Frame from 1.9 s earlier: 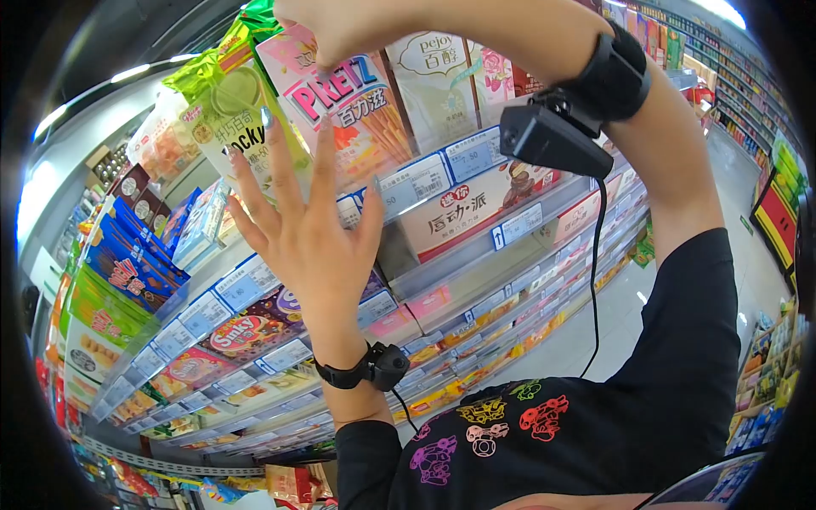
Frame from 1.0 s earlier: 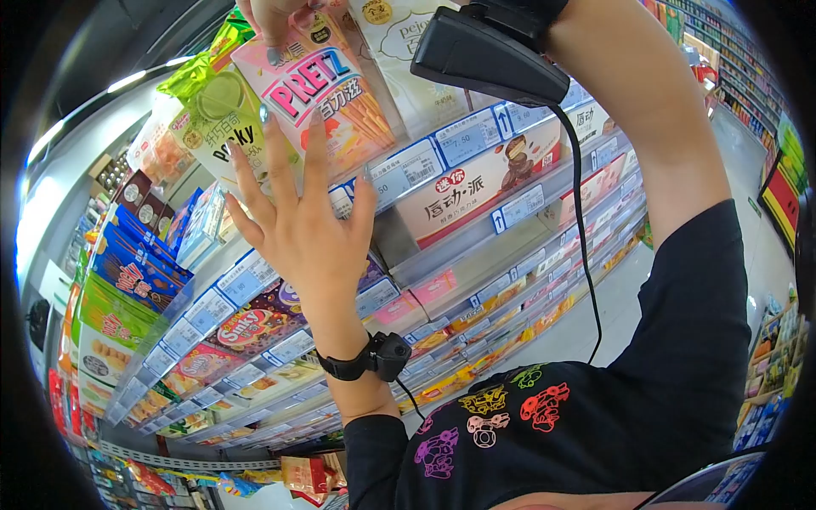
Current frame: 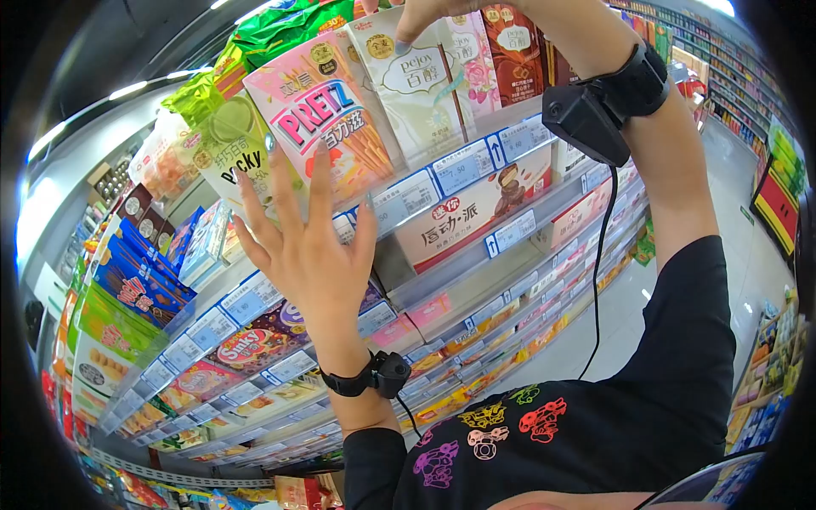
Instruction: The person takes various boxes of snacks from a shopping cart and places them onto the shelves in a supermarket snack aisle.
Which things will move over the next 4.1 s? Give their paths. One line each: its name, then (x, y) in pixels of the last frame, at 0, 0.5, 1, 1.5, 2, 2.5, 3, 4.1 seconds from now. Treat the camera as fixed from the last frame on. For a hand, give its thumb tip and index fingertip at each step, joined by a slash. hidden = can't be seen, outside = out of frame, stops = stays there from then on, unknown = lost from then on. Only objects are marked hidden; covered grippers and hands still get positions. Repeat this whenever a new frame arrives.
left hand: (356, 201)/(327, 149) (356, 204)/(326, 150) (358, 201)/(329, 147) (358, 203)/(328, 148) (357, 203)/(330, 149) (373, 260)/(343, 193) (460, 395)/(462, 400) outside
right hand: (415, 47)/(393, 7) (417, 50)/(403, 7) (400, 45)/(392, 12) (395, 46)/(394, 21) (381, 60)/(372, 1) (435, 173)/(431, 131) (518, 408)/(525, 392) (524, 469)/(526, 469)

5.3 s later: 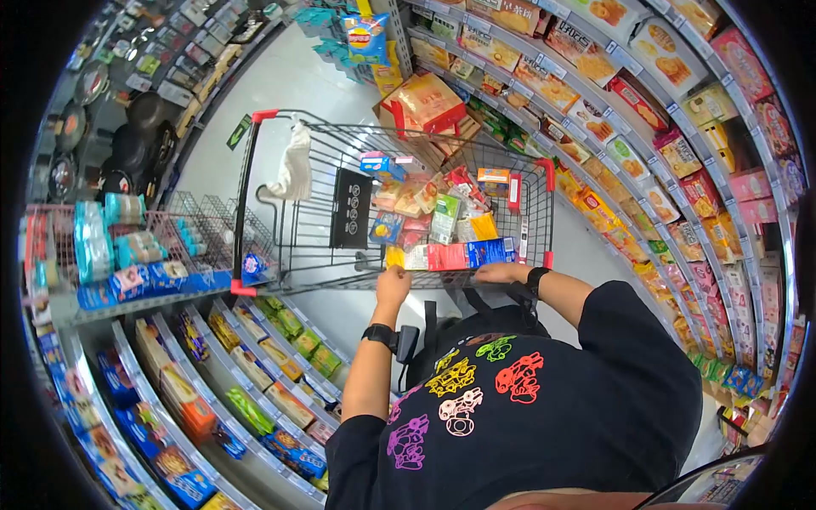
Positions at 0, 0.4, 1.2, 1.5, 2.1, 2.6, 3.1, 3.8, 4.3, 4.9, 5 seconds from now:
blue SpongeBob snack box: (385, 228) (385, 228) (385, 228) (386, 226) (388, 230) (431, 256) (552, 413) (575, 467) (570, 490) outside outside
left hand: (405, 271)/(400, 273) (440, 263)/(430, 270) (373, 231)/(371, 233) (373, 234)/(370, 234) (375, 225)/(380, 229) (421, 270)/(409, 227) (548, 437)/(568, 414) (598, 473)/(591, 486) (581, 491)/(578, 492) outside outside
right hand: (474, 281)/(475, 280) (475, 252)/(481, 259) (387, 221)/(390, 231) (383, 223)/(386, 229) (392, 226)/(390, 230) (415, 315)/(434, 267) (507, 469)/(569, 472) (537, 507)/outside outside outside outside

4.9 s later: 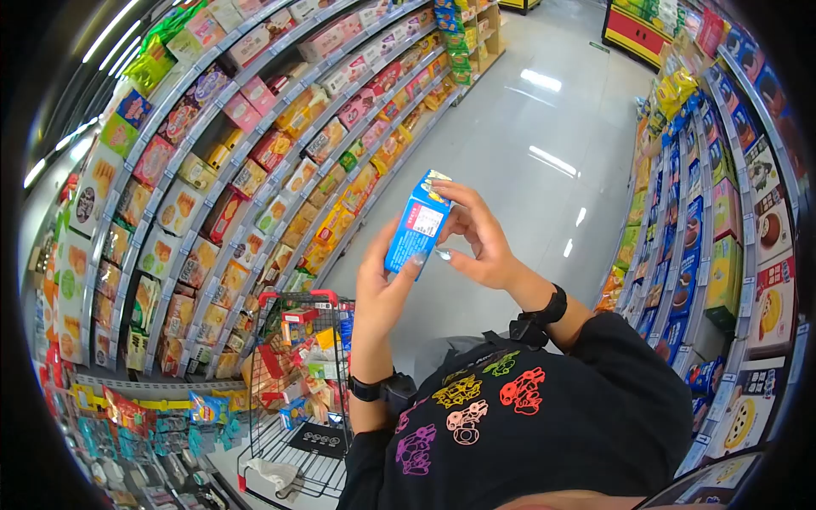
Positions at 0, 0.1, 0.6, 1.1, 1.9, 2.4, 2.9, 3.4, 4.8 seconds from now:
blue SpongeBob snack box: (420, 224) (421, 223) (416, 215) (408, 222) (445, 226) (436, 205) (365, 121) (386, 56) outside
left hand: (420, 259)/(402, 221) (423, 259)/(397, 215) (414, 242)/(391, 210) (355, 211)/(361, 201) (416, 213)/(443, 209) (409, 198)/(431, 198) (334, 126)/(327, 124) (375, 58)/(352, 52) outside
right hand: (447, 255)/(441, 190) (449, 256)/(448, 189) (456, 245)/(453, 184) (467, 252)/(456, 192) (469, 244)/(468, 186) (454, 216)/(455, 168) (397, 121)/(392, 105) (411, 67)/(404, 64) outside

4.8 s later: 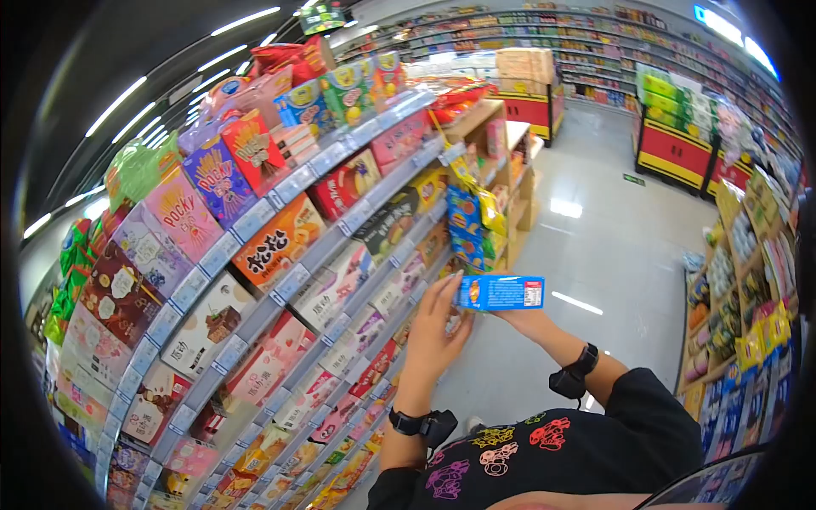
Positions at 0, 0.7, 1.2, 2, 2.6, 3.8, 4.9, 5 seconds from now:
blue SpongeBob snack box: (498, 293) (355, 149) (324, 99) (321, 96) (325, 104) stops
orange SpongeBob snack box: (369, 84) (369, 84) (369, 84) (369, 84) (369, 84) (369, 84) (345, 101) (343, 100)
left hand: (469, 319)/(461, 277) (348, 158)/(312, 139) (336, 130)/(313, 112) (329, 128)/(312, 108) (331, 127)/(311, 113) (336, 130)/(331, 123) (383, 109)/(378, 96) (396, 105)/(389, 93)
right hand: (488, 305)/(487, 280) (358, 136)/(350, 103) (353, 115)/(349, 93) (347, 108)/(347, 89) (346, 114)/(347, 88) (372, 91)/(377, 79) (373, 76)/(354, 64) (371, 74)/(354, 64)

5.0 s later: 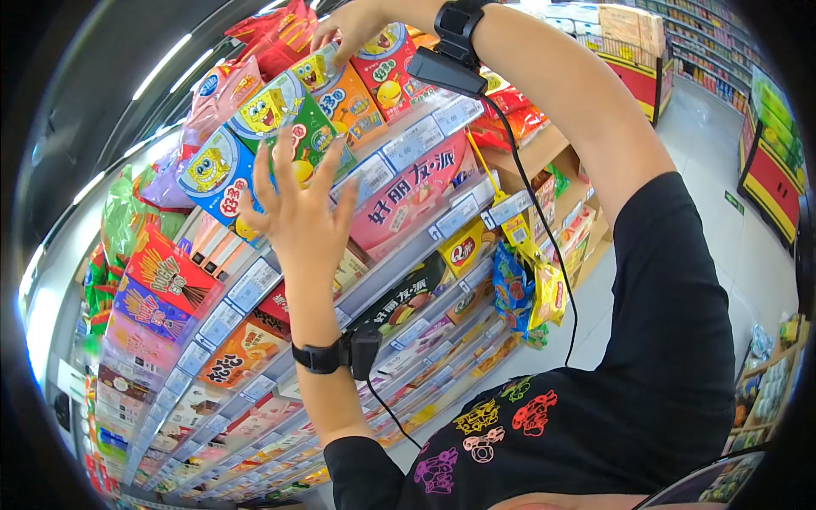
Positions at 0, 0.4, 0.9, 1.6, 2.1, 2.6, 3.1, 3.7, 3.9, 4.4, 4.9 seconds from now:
left hand: (354, 179)/(340, 148) (364, 153)/(348, 131) (364, 152)/(344, 128) (362, 151)/(341, 132) (360, 146)/(342, 112) (361, 148)/(337, 105) (360, 149)/(337, 109) (360, 153)/(335, 113) stops
right hand: (340, 75)/(320, 51) (334, 68)/(324, 49) (343, 61)/(339, 44) (356, 55)/(350, 41) (356, 55)/(346, 42) (355, 52)/(344, 40) (308, 29)/(317, 21) (321, 59)/(307, 60) (326, 53)/(310, 55) (336, 27)/(337, 29) (387, 29)/(373, 21)

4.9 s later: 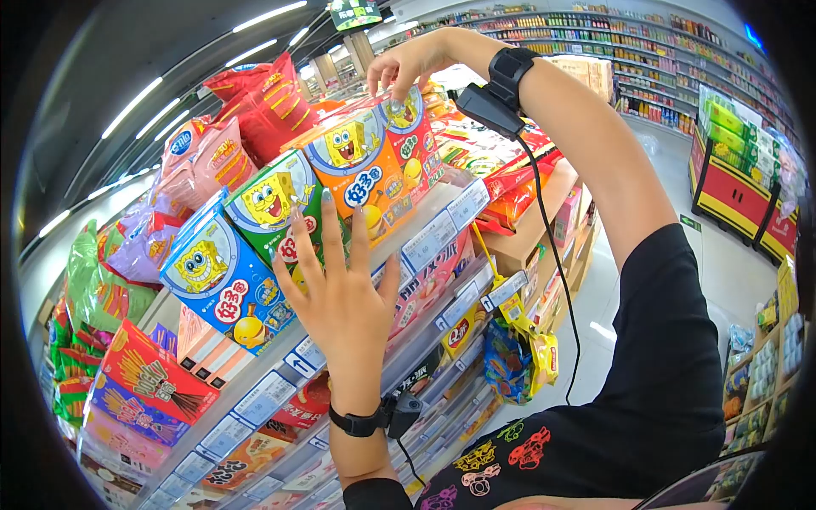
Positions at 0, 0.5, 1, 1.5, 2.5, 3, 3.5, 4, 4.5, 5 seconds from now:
red SpongeBob snack box: (411, 140) (416, 142) (419, 145) (430, 145) hidden hidden hidden hidden hidden hidden
left hand: (384, 254)/(359, 216) (384, 256)/(359, 215) (385, 254)/(361, 214) (388, 253)/(367, 211) outside unknown
right hand: (397, 108)/(377, 94) (411, 103)/(393, 93) (415, 97)/(396, 93) (417, 74)/(406, 61) outside unknown

